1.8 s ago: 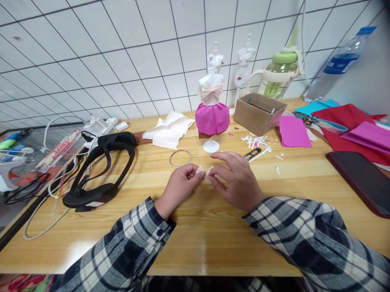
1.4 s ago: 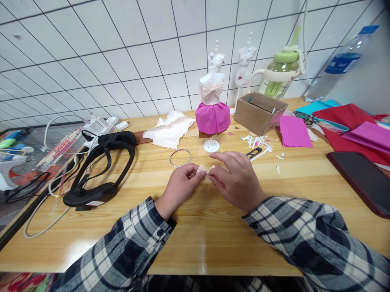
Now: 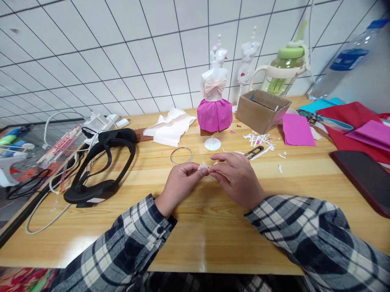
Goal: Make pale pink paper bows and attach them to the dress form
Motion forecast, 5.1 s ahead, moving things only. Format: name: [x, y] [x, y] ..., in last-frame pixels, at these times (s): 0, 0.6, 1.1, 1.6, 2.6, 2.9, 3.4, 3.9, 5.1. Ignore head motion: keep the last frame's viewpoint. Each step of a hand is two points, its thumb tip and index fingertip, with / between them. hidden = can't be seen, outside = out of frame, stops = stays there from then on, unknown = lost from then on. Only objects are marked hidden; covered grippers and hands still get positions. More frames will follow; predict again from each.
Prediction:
pale pink paper bow: [205, 168] [203, 167] [203, 168] [204, 169] [208, 172] [207, 174] [207, 171] [204, 171] [213, 175]
left hand: [210, 170]/[209, 174] [205, 167]/[203, 171] [205, 166]/[205, 171] [210, 170]/[209, 175] [214, 177]/[210, 180] [215, 177]/[209, 184] [211, 175]/[210, 178] [211, 174]/[210, 177] [212, 174]/[210, 181]
right hand: [213, 172]/[210, 172] [211, 175]/[207, 170] [216, 171]/[211, 166] [213, 173]/[213, 172] [213, 175]/[218, 174] [212, 177]/[216, 175] [214, 176]/[209, 171] [215, 175]/[208, 173] [212, 168]/[216, 170]

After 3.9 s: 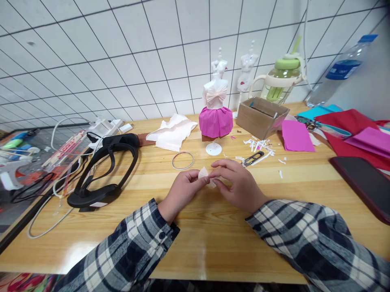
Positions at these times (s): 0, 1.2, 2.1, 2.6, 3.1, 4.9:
pale pink paper bow: [206, 176] [214, 180] [212, 182] [208, 179] [207, 174] [215, 132]
left hand: [212, 179]/[211, 182] [213, 179]/[212, 186] [209, 177]/[208, 182] [205, 171]/[206, 176] [197, 164]/[196, 155] [220, 145]/[217, 146]
right hand: [217, 180]/[210, 178] [214, 173]/[217, 176] [210, 178]/[213, 179] [213, 178]/[211, 167] [216, 174]/[215, 169] [220, 129]/[222, 129]

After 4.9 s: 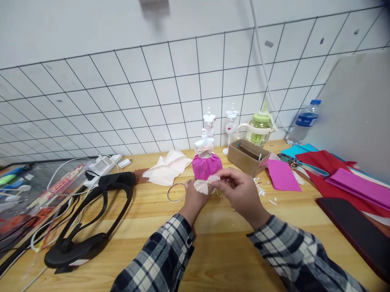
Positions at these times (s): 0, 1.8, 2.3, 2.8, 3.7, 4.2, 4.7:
pale pink paper bow: [207, 184] [215, 155] [212, 158] [214, 201] [206, 228] [205, 227] [204, 226]
left hand: [215, 185]/[212, 186] [214, 190]/[214, 196] [210, 187]/[210, 187] [203, 192]/[198, 185] [205, 217]/[201, 223] [206, 219]/[202, 222] [210, 233]/[210, 219]
right hand: [211, 182]/[213, 180] [221, 154]/[222, 154] [218, 161]/[221, 161] [219, 202]/[222, 198] [207, 232]/[198, 223] [209, 230]/[204, 222] [211, 223]/[209, 220]

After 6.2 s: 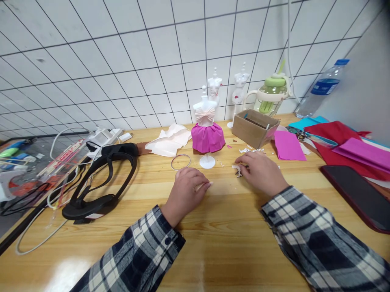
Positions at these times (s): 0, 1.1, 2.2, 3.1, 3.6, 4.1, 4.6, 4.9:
pale pink paper bow: [210, 183] [207, 177] [207, 177] [208, 177] [208, 175] [210, 178] stops
black thread snips: [241, 170] [248, 154] [227, 172] [247, 156] [214, 179] stops
left hand: [210, 183]/[209, 185] [208, 178]/[206, 180] [208, 178]/[207, 180] [208, 178]/[207, 179] [209, 176]/[209, 177] [209, 180]/[209, 179] stops
right hand: [240, 165]/[236, 165] [257, 164]/[247, 148] [229, 172]/[228, 172] [243, 160]/[243, 155] [214, 183]/[217, 188] [213, 185]/[216, 189] stops

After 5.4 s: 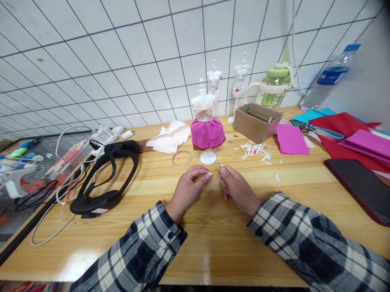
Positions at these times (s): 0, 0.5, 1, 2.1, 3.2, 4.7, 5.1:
pale pink paper bow: [210, 174] [209, 183] [211, 180] [214, 181] [213, 184] [213, 176] [214, 175]
black thread snips: [221, 167] [224, 185] [224, 180] [225, 176] [226, 178] [215, 176] [215, 176]
left hand: [212, 176]/[211, 175] [212, 178]/[215, 179] [211, 172]/[214, 165] [212, 181]/[215, 179] [211, 183]/[214, 184] [213, 177]/[214, 176] [213, 177]/[214, 176]
right hand: [219, 169]/[222, 180] [212, 192]/[207, 182] [206, 187]/[212, 178] [217, 180]/[218, 180] [216, 182]/[222, 186] [216, 178]/[217, 183] [216, 179]/[218, 184]

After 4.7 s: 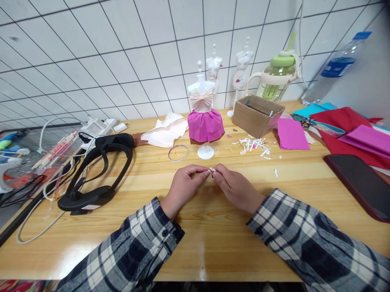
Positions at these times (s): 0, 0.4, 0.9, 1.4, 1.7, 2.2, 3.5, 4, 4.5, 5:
black thread snips: [213, 171] [213, 171] hidden hidden hidden hidden [212, 170] [230, 159] [237, 160] [237, 160]
right hand: [213, 174]/[214, 179] [213, 175]/[215, 180] [212, 175]/[217, 181] [212, 174]/[218, 182] [212, 174]/[218, 183] [212, 173]/[217, 182] [213, 170]/[217, 179] [229, 164]/[225, 152] [212, 173]/[212, 174] [214, 173]/[215, 176]

